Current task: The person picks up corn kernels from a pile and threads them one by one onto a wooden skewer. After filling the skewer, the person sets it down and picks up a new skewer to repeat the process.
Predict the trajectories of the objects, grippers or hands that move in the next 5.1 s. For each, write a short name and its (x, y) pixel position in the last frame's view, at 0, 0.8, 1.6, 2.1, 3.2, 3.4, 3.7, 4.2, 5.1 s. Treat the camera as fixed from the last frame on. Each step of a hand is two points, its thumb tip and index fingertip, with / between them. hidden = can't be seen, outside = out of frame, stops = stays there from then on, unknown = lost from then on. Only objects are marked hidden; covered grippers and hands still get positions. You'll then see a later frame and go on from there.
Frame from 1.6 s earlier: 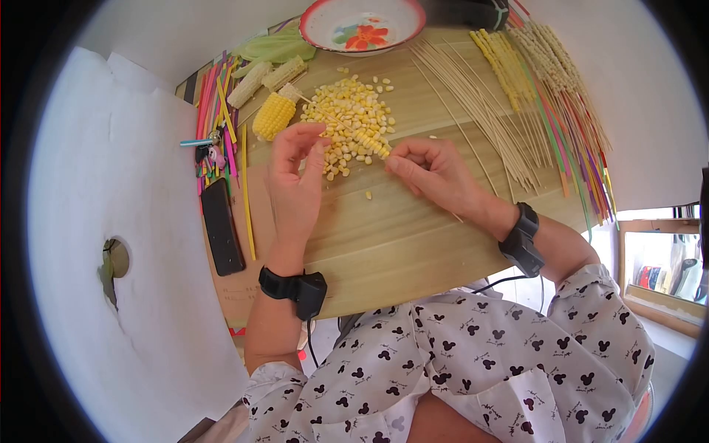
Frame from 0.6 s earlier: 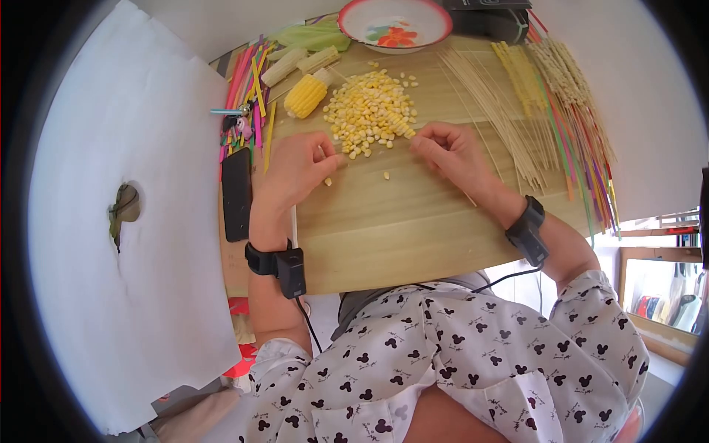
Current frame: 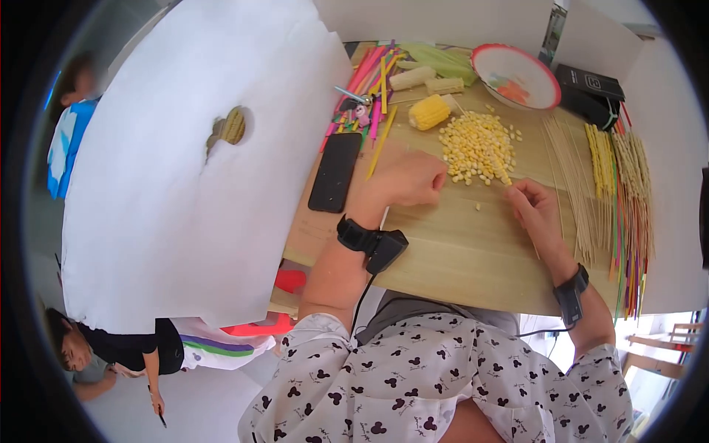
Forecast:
wooden skewer with corn kernels: (497, 169) (498, 170) (495, 171) (486, 180) (485, 181) (485, 180) (486, 180) (490, 177) (497, 171)
yellow corn kernel: hidden hidden (435, 116) (423, 112) (426, 116) (427, 116) (431, 117) (453, 130) (490, 162)
left hand: (433, 192)/(432, 185) (433, 171)/(432, 161) (429, 122)/(433, 116) (419, 117)/(420, 106) (426, 121)/(424, 109) (426, 121)/(425, 109) (427, 122)/(428, 112) (451, 136)/(451, 124) (483, 169)/(491, 158)
right hand: (510, 189)/(509, 199) (509, 191)/(508, 200) (509, 196)/(508, 204) (502, 206)/(502, 214) (501, 205)/(502, 213) (501, 205)/(503, 213) (501, 203)/(500, 210) (504, 201)/(505, 212) (509, 196)/(509, 206)

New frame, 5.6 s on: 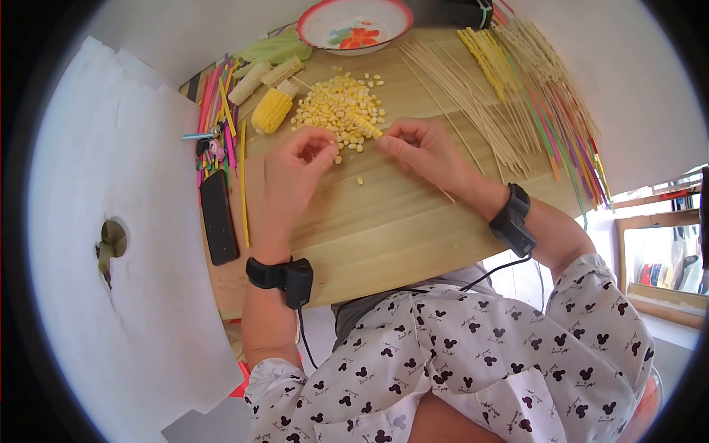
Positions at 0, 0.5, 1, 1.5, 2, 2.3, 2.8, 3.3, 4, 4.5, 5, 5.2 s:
wooden skewer with corn kernels: (361, 122) (358, 127) (349, 142) (343, 152) (343, 152) (343, 152) (344, 152) (343, 152) (343, 149) (344, 149) (347, 145) (350, 141)
yellow corn kernel: (360, 181) (359, 179) (255, 119) (259, 118) (255, 118) (254, 118) (254, 118) (258, 118) (259, 120) (261, 118) (290, 120) (321, 127)
left hand: (331, 147)/(332, 139) (358, 183)/(353, 178) (247, 126)/(252, 114) (247, 124)/(256, 113) (246, 125)/(254, 113) (246, 126)/(251, 113) (247, 125)/(250, 114) (250, 126)/(254, 113) (250, 125)/(259, 113) (252, 126)/(260, 114) (282, 125)/(291, 116) (308, 133)/(318, 120)
right hand: (382, 144)/(386, 152) (382, 149)/(390, 159) (378, 162)/(384, 170) (375, 170)/(382, 178) (376, 170)/(382, 178) unknown

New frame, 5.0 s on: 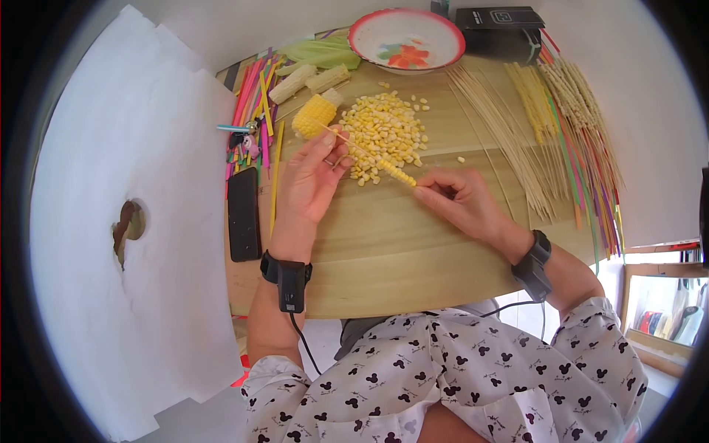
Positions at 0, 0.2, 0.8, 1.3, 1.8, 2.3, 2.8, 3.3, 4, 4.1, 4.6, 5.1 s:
wooden skewer with corn kernels: (391, 169) (394, 166) (397, 164) (411, 145) (408, 147) (403, 147) (416, 144) (418, 156) (416, 159) (415, 157) (404, 169) (401, 167)
yellow corn kernel: (336, 133) (367, 146) (384, 153) hidden hidden hidden hidden hidden hidden hidden hidden hidden
left hand: (328, 138)/(337, 129) (354, 151)/(364, 139) (372, 157)/(381, 148) (390, 175)/(394, 164) (397, 181)/(398, 170) (397, 182)/(396, 172) (396, 180)/(398, 173) (396, 187)/(399, 182) (381, 182)/(375, 173) (380, 179)/(373, 169) (372, 186)/(364, 180) (373, 186)/(364, 178)
right hand: (421, 193)/(425, 199) (422, 191)/(425, 195) (423, 188)/(426, 194) (430, 171)/(430, 178) (427, 173)/(429, 181) (429, 175)/(427, 181) (433, 179)/(430, 175) (436, 182)/(436, 180) (432, 179)/(433, 173) (433, 179)/(431, 172) (427, 185)/(429, 190) (424, 182)/(427, 190)

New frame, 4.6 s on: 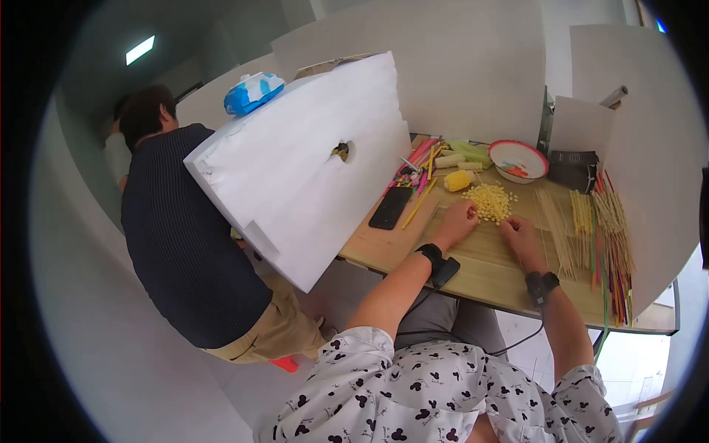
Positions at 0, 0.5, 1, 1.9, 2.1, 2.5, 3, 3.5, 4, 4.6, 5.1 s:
wooden skewer with corn kernels: (495, 210) (494, 210) (497, 209) (496, 208) (498, 209) (498, 208) (495, 210) (496, 204) (501, 194) (499, 196) (505, 195)
left hand: (476, 217)/(473, 212) (476, 218)/(473, 212) (477, 216)/(475, 210) (478, 215)/(475, 210) (478, 216)/(475, 210) (479, 216)/(476, 210) (479, 218)/(477, 213) (483, 202)/(482, 200) (486, 193)/(486, 193) (493, 216)/(495, 212) (495, 214)/(496, 211)
right hand: (504, 223)/(503, 228) (502, 222)/(502, 228) (501, 223)/(501, 229) (501, 221)/(501, 230) (501, 222)/(503, 230) (502, 222)/(503, 229) (503, 222)/(501, 228) (505, 214)/(503, 220) (506, 204)/(505, 209) (500, 213)/(504, 217) (507, 208)/(506, 217)

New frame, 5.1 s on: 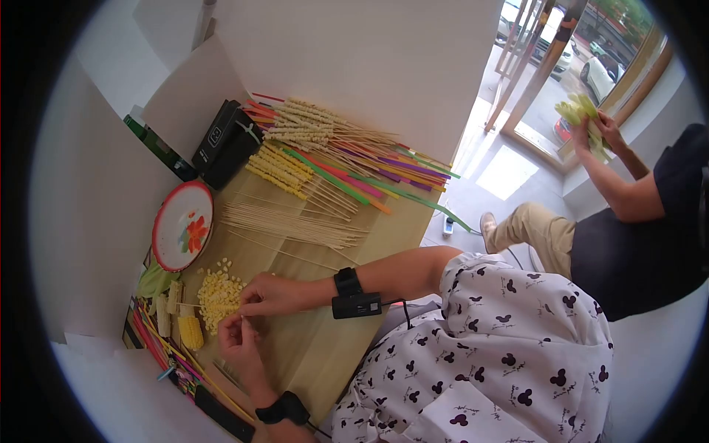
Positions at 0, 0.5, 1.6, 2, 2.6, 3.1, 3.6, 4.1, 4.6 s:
wooden skewer with corn kernels: (224, 307) (224, 302) (224, 311) (225, 320) (229, 328) (232, 332) (246, 327) stops
left hand: (244, 320)/(240, 317) (240, 318)/(240, 314) (207, 330)/(202, 326) (192, 340)/(188, 333) (184, 345)/(180, 339) (187, 343)/(184, 337) (188, 342)/(188, 335) stops
right hand: (244, 314)/(253, 312) (243, 313)/(257, 310) (245, 314)/(250, 315) (244, 323)/(253, 327) (247, 327)/(256, 330) (252, 332)/(262, 336) (269, 325)/(278, 328) (268, 325)/(278, 325) unknown

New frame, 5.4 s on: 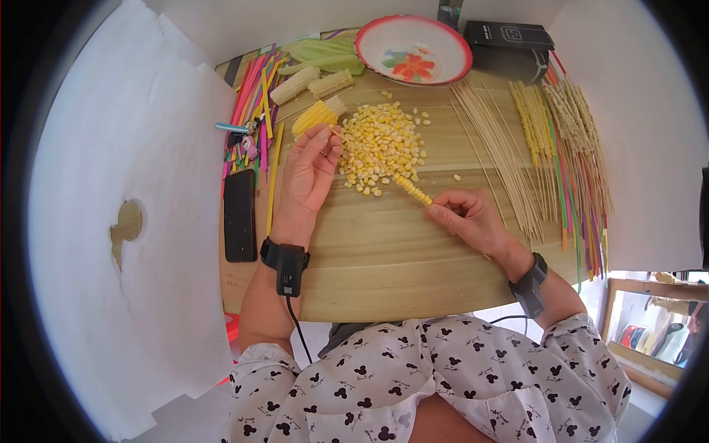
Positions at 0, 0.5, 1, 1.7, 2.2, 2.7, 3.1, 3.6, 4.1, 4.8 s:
wooden skewer with corn kernels: (407, 185) (406, 186) (408, 186) (408, 181) (409, 180) (410, 178) (421, 169) (415, 174) (407, 181) (404, 187)
yellow corn kernel: (331, 127) (328, 127) (332, 131) (395, 170) (397, 168) (400, 168) hidden hidden hidden hidden
yellow corn kernel: hidden hidden hidden hidden hidden hidden (343, 145) (336, 134) (328, 123) (327, 129)
left hand: (322, 134)/(325, 126) (317, 132)/(322, 122) (324, 136)/(328, 126) (383, 168)/(388, 160) (389, 170)/(393, 163) (389, 168)/(394, 163) (341, 149)/(354, 124) (335, 134)/(345, 123) (323, 131)/(329, 123) (319, 131)/(328, 125)
right hand: (431, 211)/(434, 220) (431, 211)/(435, 219) (434, 211)/(438, 220) (434, 209)/(436, 216) (433, 209)/(438, 217) (434, 205)/(438, 215) (442, 198)/(442, 208) (439, 206)/(441, 215) (436, 210)/(437, 219) (431, 212)/(434, 221)

